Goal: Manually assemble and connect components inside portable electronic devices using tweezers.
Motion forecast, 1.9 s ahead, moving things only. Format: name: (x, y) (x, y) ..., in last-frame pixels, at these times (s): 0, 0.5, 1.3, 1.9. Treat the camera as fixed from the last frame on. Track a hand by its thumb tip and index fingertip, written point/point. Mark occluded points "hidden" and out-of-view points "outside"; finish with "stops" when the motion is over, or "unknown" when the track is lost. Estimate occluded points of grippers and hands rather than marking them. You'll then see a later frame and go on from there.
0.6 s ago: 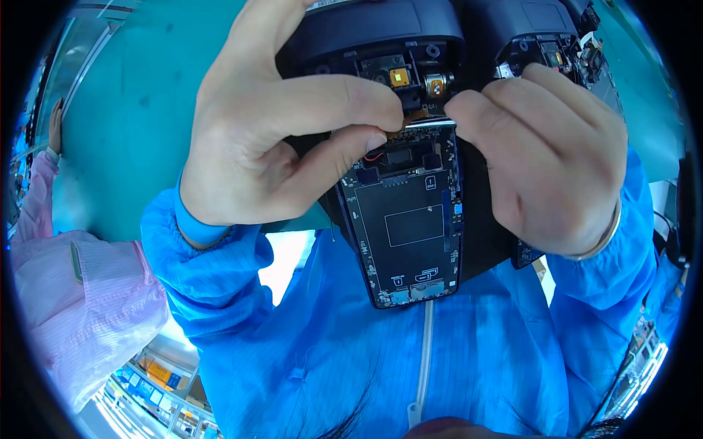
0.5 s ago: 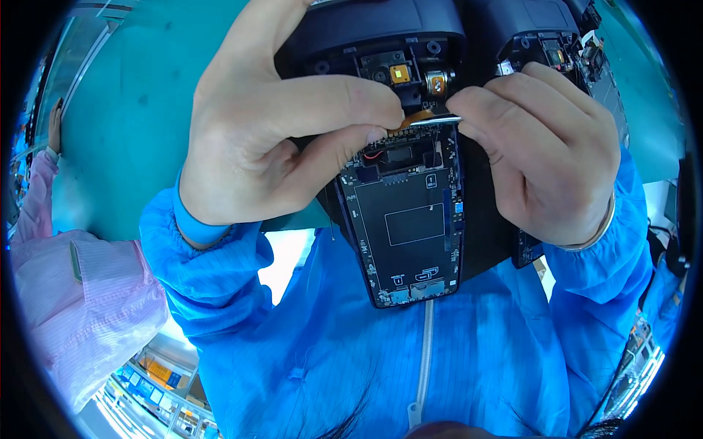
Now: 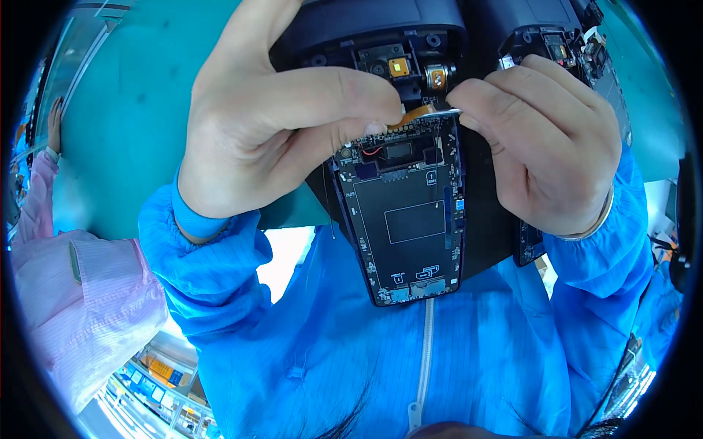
orange flex ribbon cable: (414, 113) (413, 112) (415, 120) (401, 118)
left hand: (367, 136)/(387, 108) (362, 135)/(387, 114) (350, 108)/(384, 100) (347, 113)/outside
right hand: (483, 108)/(467, 88) (480, 115)/(464, 91) (481, 125)/(468, 100) unknown

